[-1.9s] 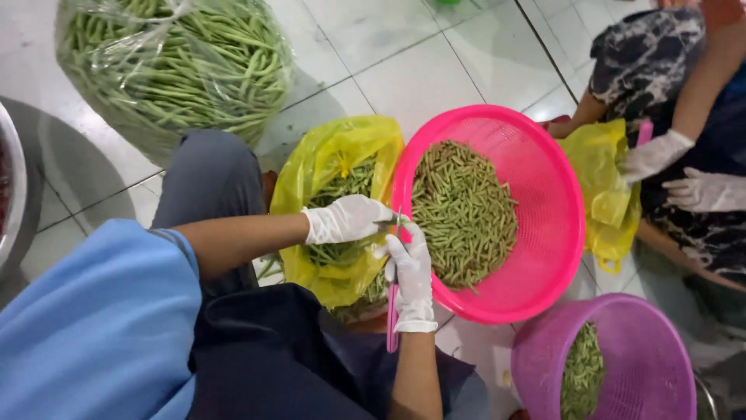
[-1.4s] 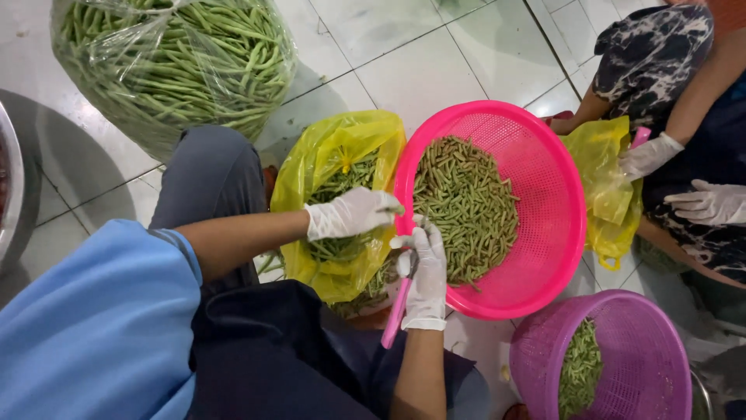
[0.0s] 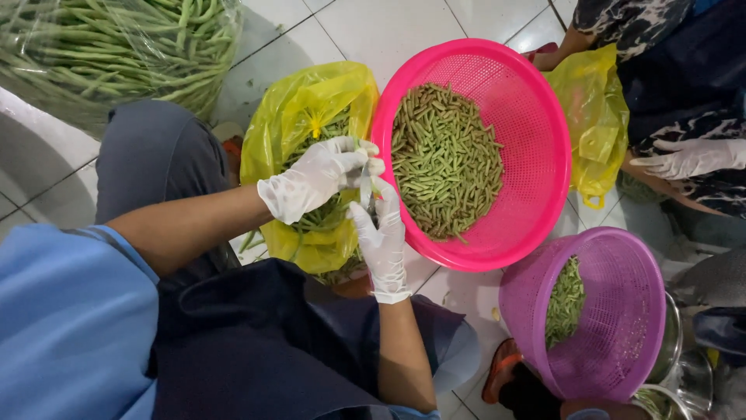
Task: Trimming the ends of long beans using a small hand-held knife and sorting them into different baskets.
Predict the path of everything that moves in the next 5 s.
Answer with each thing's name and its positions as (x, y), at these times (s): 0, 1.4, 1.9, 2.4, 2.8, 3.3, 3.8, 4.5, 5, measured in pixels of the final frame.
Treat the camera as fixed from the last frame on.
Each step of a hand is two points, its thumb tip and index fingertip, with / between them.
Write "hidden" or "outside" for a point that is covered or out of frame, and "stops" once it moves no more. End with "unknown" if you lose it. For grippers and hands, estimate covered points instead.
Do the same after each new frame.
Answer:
small knife with pink handle: (367, 204) (384, 246) (382, 241) (391, 243) (434, 249) (463, 244) (448, 243) (403, 247) (395, 244)
green bean: (364, 170) (381, 182) (382, 179) (404, 182) (463, 195) hidden hidden hidden hidden
left hand: (375, 154)/(379, 150) (376, 192)/(383, 175) (375, 188)/(378, 175) (394, 199)/(400, 182) (440, 202)/(451, 202) (323, 184)/(323, 181) (290, 199)/(288, 201) (373, 200)/(378, 199) (371, 204)/(377, 193)
right hand: (356, 198)/(375, 173) (373, 204)/(386, 174) (366, 205)/(389, 171) (385, 201)/(408, 179) (456, 195)/(470, 188) (469, 204)/(514, 199) (450, 207)/(497, 194) (394, 213)/(404, 182) (382, 212)/(393, 180)

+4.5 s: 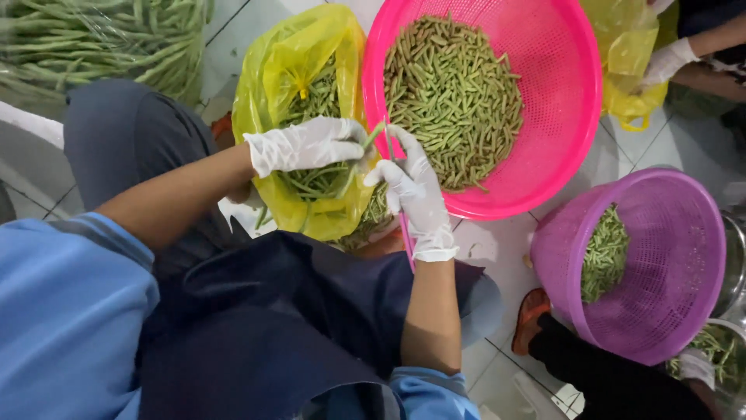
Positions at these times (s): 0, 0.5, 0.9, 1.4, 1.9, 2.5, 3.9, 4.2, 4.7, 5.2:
small knife with pink handle: (399, 198) (391, 197) (386, 203) (407, 186) (378, 183) (374, 179) (375, 196) (368, 194) (424, 187) (385, 188)
green bean: (361, 152) (357, 154) (358, 134) (346, 105) (331, 89) (330, 92) (329, 95) (329, 95) (334, 105) (346, 117)
left hand: (362, 153)/(368, 151) (360, 157)/(367, 145) (354, 140)/(375, 129) (347, 92)/(351, 82) (315, 68)/(320, 59) (340, 97)/(340, 81) (351, 103)/(353, 73) (344, 105)/(348, 81) (344, 120)/(346, 89) (351, 138)/(360, 93)
right hand: (382, 162)/(391, 127) (371, 164)/(380, 127) (368, 151)/(372, 127) (414, 138)/(407, 130) (367, 152)/(380, 121) (357, 156)/(377, 121) (381, 150)/(377, 133) (370, 157)/(362, 134) (434, 142)/(442, 125) (369, 158)/(389, 119)

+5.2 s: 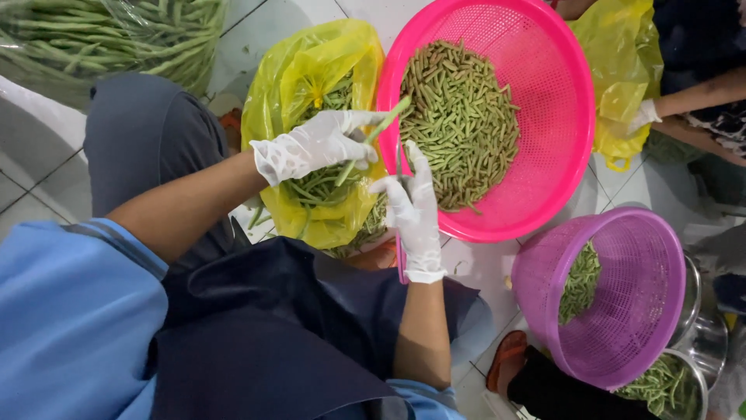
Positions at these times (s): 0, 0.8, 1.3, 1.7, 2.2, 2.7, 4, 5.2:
small knife with pink handle: (401, 210) (424, 216) (424, 217) (425, 219) (438, 226) (420, 221) (442, 213) (411, 219)
green bean: (371, 138) (440, 160) (439, 160) (441, 169) (426, 155) (431, 158) hidden hidden
left hand: (375, 160)/(386, 115) (418, 185)/(445, 157) (416, 180)/(440, 155) (411, 191)/(438, 174) (420, 170)/(424, 150) (413, 175)/(426, 157) (332, 181)/(329, 173) (394, 183)/(404, 165)
right hand: (389, 180)/(411, 144) (428, 175)/(453, 157) (429, 177)/(451, 159) (435, 173)/(445, 161) (446, 176)/(455, 158) (417, 180)/(440, 156) (447, 177)/(483, 160) (400, 181)/(416, 152)

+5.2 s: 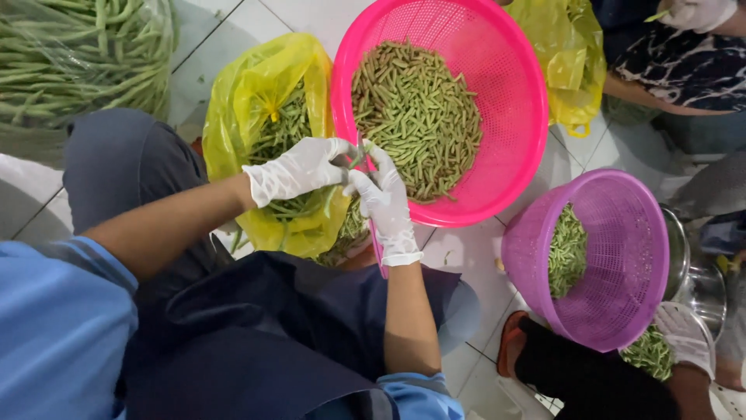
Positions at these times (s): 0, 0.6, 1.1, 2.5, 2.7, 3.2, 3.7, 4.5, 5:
small knife with pink handle: (371, 210) (373, 209) (379, 209) (352, 207) (352, 210) (360, 211) (364, 210) (403, 213) (368, 211)
green bean: (347, 169) (356, 158) (359, 161) (326, 121) (327, 118) (329, 117) (339, 127) (330, 126) (329, 121)
left hand: (350, 179)/(358, 161) (355, 171)/(365, 158) (361, 168)/(367, 151) (333, 96)/(324, 87) (333, 100)/(327, 88) (337, 99)/(331, 85) (347, 115)/(347, 98) (337, 117)/(347, 101) (336, 120)/(342, 102)
right hand: (352, 174)/(365, 145) (371, 161)/(366, 150) (383, 165)/(371, 151) (335, 180)/(348, 143) (339, 177)/(349, 144) (363, 174)/(352, 154) (363, 172)/(361, 150) (392, 177)/(399, 139) (349, 188)/(353, 149)

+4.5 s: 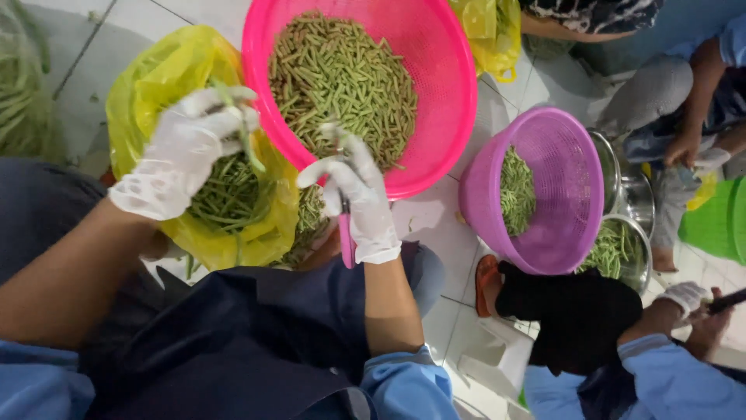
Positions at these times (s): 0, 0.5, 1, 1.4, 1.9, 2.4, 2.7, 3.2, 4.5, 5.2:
small knife with pink handle: (344, 201) (309, 207) (311, 216) (316, 205) (311, 199) (374, 197) (375, 191) (366, 185) (335, 193) (322, 209)
green bean: (241, 126) (239, 120) (272, 170) (286, 153) (297, 152) hidden hidden hidden hidden hidden
green bean: hidden hidden hidden hidden hidden hidden hidden hidden (248, 157) (276, 165)
left hand: (245, 115)/(252, 94) (246, 118)/(248, 96) (274, 183)/(268, 100) (277, 169)/(286, 149) (292, 165)/(296, 143) (331, 112)/(336, 98) (239, 174)/(231, 178) (230, 187)/(231, 189) (245, 181)/(247, 164) (272, 185)/(291, 151)
right hand: (323, 167)/(321, 124) (281, 189)/(276, 145) (280, 185)/(278, 138) (288, 174)/(293, 132) (283, 157)/(297, 126) (378, 133)/(393, 117) (370, 142)/(399, 116) (355, 150)/(382, 116) (310, 175)/(317, 134) (291, 175)/(301, 136)

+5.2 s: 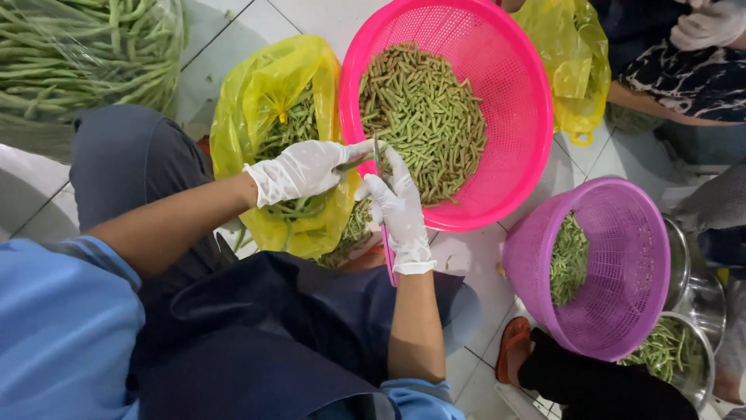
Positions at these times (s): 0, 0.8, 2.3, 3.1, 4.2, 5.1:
small knife with pink handle: (384, 212) (387, 211) (352, 197) (361, 219) (395, 207) (413, 209)
green bean: (353, 163) (365, 164) (311, 99) (330, 125) (404, 155) (389, 154)
left hand: (344, 180)/(369, 155) (367, 181)/(375, 158) (328, 100)/(324, 95) (338, 128)/(338, 105) (388, 181)/(409, 156) (384, 165)/(387, 145)
right hand: (366, 174)/(383, 143) (394, 166)/(376, 153) (335, 185)/(351, 147) (340, 193)/(347, 147) (390, 168)/(417, 144) (424, 161)/(436, 144)

